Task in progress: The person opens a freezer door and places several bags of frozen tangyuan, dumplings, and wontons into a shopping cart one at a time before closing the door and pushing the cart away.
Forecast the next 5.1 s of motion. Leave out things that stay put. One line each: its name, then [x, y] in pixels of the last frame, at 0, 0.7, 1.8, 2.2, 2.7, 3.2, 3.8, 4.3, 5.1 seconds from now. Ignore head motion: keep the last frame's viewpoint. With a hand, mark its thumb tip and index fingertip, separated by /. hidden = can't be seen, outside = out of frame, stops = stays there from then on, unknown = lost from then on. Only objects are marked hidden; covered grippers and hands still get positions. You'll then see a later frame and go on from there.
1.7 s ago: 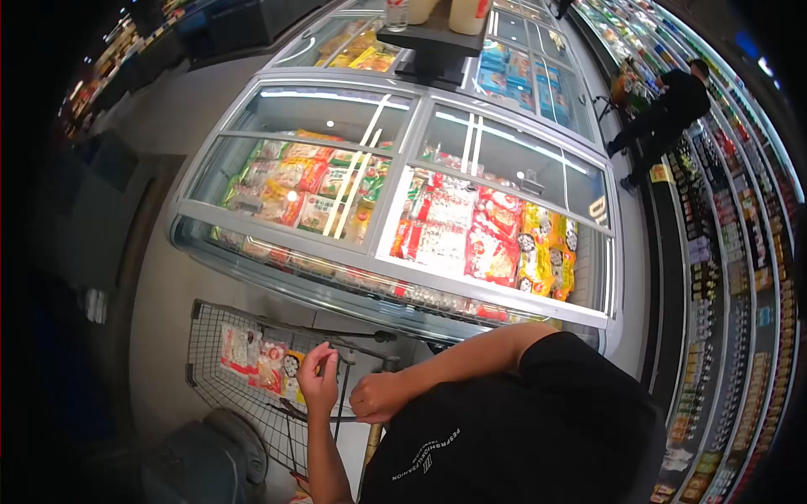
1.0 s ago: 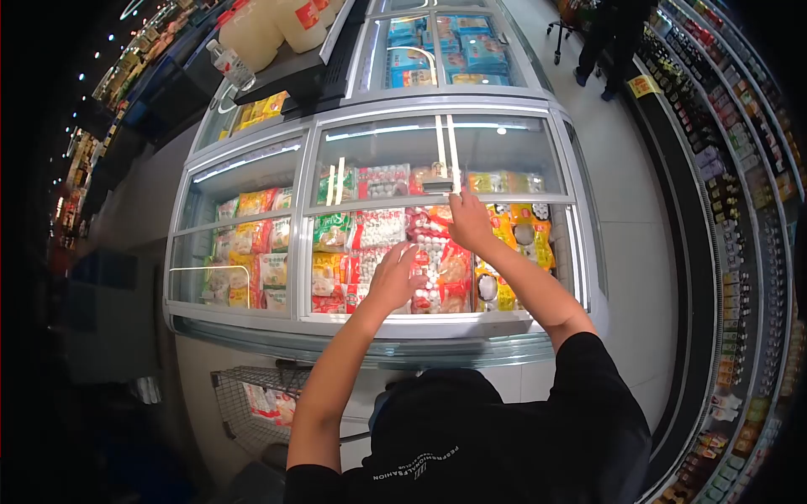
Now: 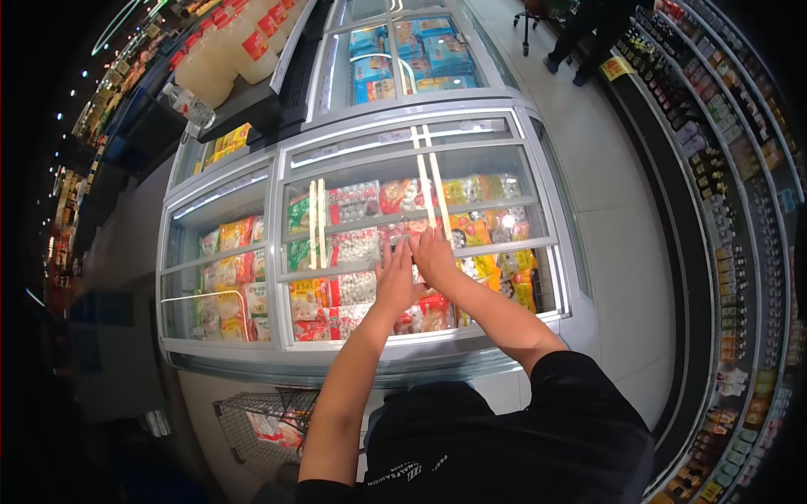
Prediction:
sliding glass freezer door: [414, 204] [387, 284] [350, 287] stops
wire shopping cart: [267, 426] [267, 426] [267, 426] [282, 459] [277, 457] [254, 453] [232, 440] [217, 423] [213, 415]
left hand: [422, 287]/[406, 243] [412, 338]/[407, 329] [341, 451]/[318, 446] outside outside outside [255, 499]/[256, 501] [234, 478]/[236, 479] [222, 467]/[224, 467]
right hand: [423, 256]/[422, 242] [426, 329]/[432, 319] [359, 435]/[324, 422] [319, 458]/[310, 458] [318, 456]/[314, 452] [262, 452]/[263, 448] [228, 439]/[229, 435] [209, 423]/[210, 420] [198, 407]/[199, 406]

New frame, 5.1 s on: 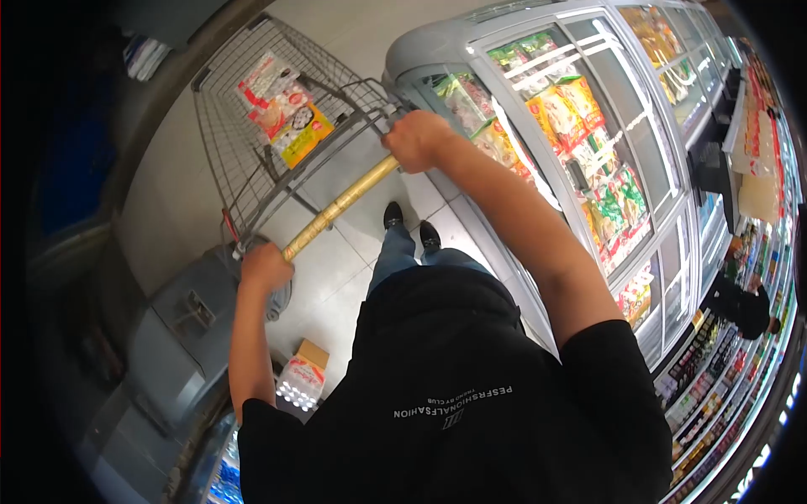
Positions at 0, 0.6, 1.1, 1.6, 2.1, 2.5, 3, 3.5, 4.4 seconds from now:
sliding glass freezer door: [580, 139] [580, 139] [580, 139] [580, 139] [588, 159] [587, 155] [600, 139] [619, 128] [626, 123]
wire shopping cart: [288, 126] [287, 116] [293, 118] [300, 95] stops
left hand: [285, 266]/[277, 262] [288, 273]/[279, 261] [298, 274]/[282, 266] [495, 209]/[497, 183] [579, 180]/[576, 178] [578, 175]/[577, 172] [596, 160]/[601, 156] [614, 144]/[624, 136] [615, 137]/[636, 124]
right hand: [409, 157]/[406, 152] [404, 158]/[399, 150] [422, 185]/[418, 171] [574, 200]/[592, 191] [581, 193]/[585, 193] [582, 192]/[584, 192] [598, 167]/[603, 168] [620, 148]/[624, 149] [634, 147]/[641, 146]

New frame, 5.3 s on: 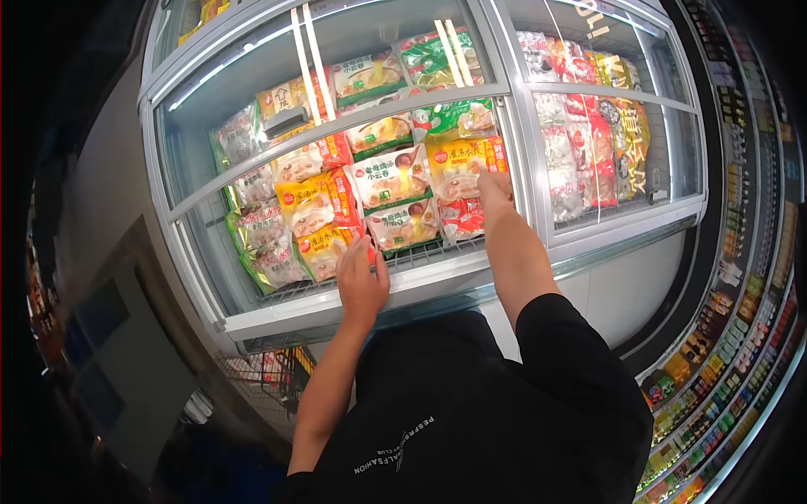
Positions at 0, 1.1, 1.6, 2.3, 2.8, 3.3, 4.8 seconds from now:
yellow dumpling bag: [464, 168] [463, 162] [377, 310] [361, 424] [328, 444] [288, 454] [294, 373]
left hand: [377, 256]/[367, 238] [372, 263]/[362, 250] [309, 356]/[334, 318] [362, 448]/[341, 427] [333, 468]/[317, 455] [292, 469]/[287, 460] [312, 385]/[313, 384]
right hand: [477, 169]/[496, 176] [475, 166]/[475, 166] [428, 313]/[417, 287] [397, 437]/[368, 423] [342, 453]/[327, 444] [289, 465]/[279, 456] [294, 437]/[291, 429]

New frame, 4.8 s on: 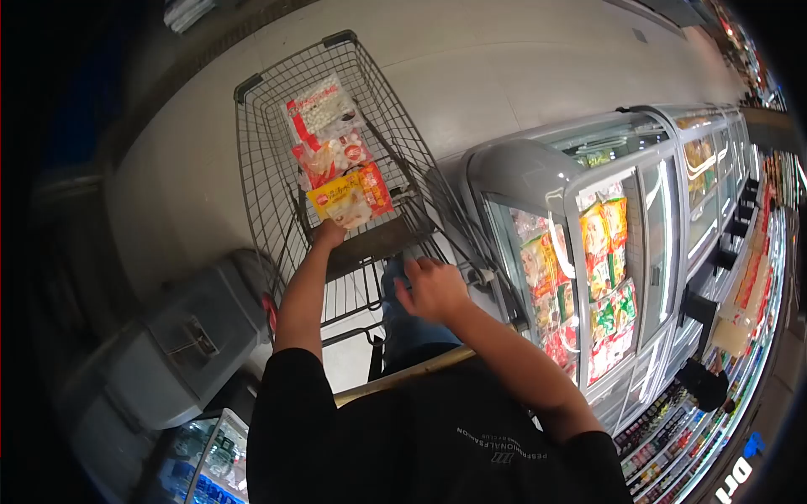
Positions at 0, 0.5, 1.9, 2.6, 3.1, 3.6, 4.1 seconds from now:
red dumpling bag: [578, 335] [578, 335] [578, 334] [597, 345] [627, 382] [600, 376] [595, 378]
left hand: [344, 229]/[336, 226] [430, 303]/[428, 278] [598, 321]/[596, 314] [601, 336]/[613, 316] [624, 377]/[628, 366] [613, 387]/[612, 372] [592, 391]/[589, 372]
right hand: [401, 283]/[414, 274] [454, 314]/[458, 300] [565, 342]/[565, 338] [603, 346]/[606, 342] [639, 385]/[646, 384] [619, 381]/[611, 360] [614, 391]/[620, 360]

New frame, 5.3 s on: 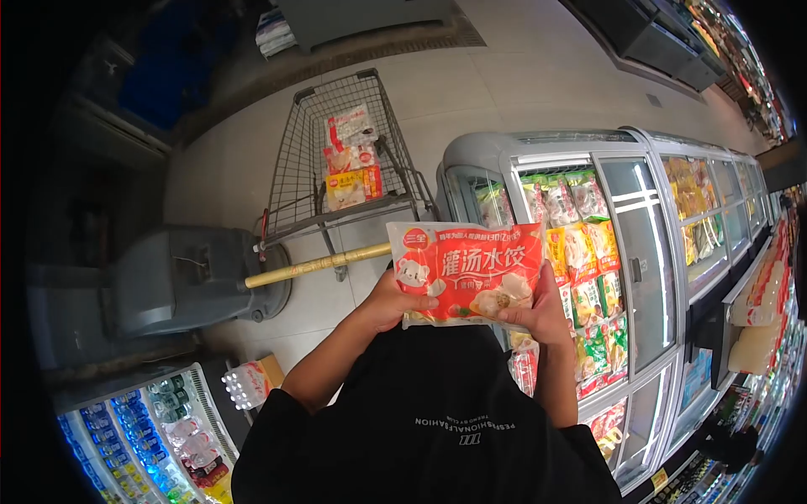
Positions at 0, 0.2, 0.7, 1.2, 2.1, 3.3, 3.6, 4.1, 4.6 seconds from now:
red dumpling bag: [467, 272] [458, 262] [433, 244] [428, 236] [360, 176] [344, 168] [350, 150] stops
left hand: [436, 302]/[438, 265] [412, 282]/[414, 244] [374, 252]/[377, 222] [344, 237]/[358, 211] [307, 147]/[311, 140] [339, 170]/[332, 175] [373, 143]/[371, 137] [562, 276]/[566, 264] [573, 318]/[575, 305]
right hand: [499, 311]/[521, 259] [475, 283]/[497, 231] [428, 242]/[453, 196] [419, 222]/[436, 188] [345, 137]/[356, 120] [414, 192]/[417, 183] [445, 214]/[451, 206] [578, 335]/[585, 337] [591, 361]/[581, 363]

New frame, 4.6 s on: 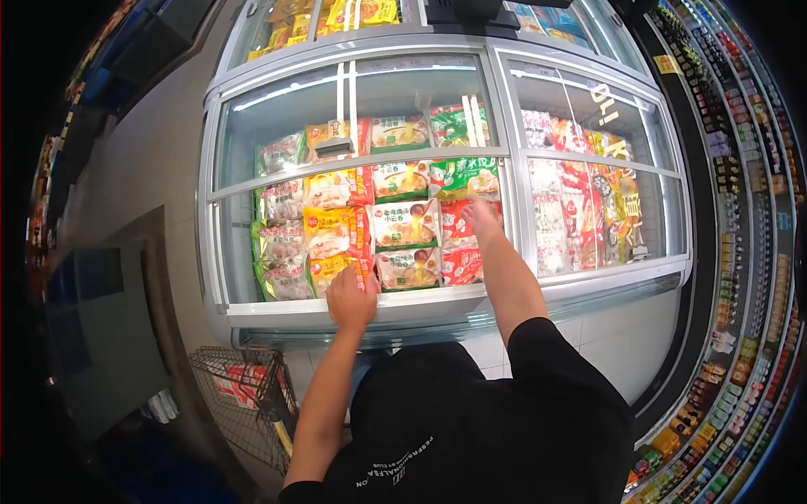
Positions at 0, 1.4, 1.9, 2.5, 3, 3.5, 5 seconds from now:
green dumpling bag: [465, 179] [407, 237] [327, 361] [322, 424] [295, 455] [242, 453] [220, 381]
left hand: [370, 275]/[355, 268] [369, 279]/[354, 260] [319, 415]/[305, 385] [319, 463]/[306, 444] [303, 486]/[290, 474] [248, 472]/[242, 464] [229, 398]/[227, 403]
right hand: [468, 194]/[471, 200] [441, 230]/[429, 227] [404, 339]/[357, 330] [325, 427]/[303, 405] [287, 458]/[269, 446] [232, 461]/[220, 448] [275, 451]/[264, 441]

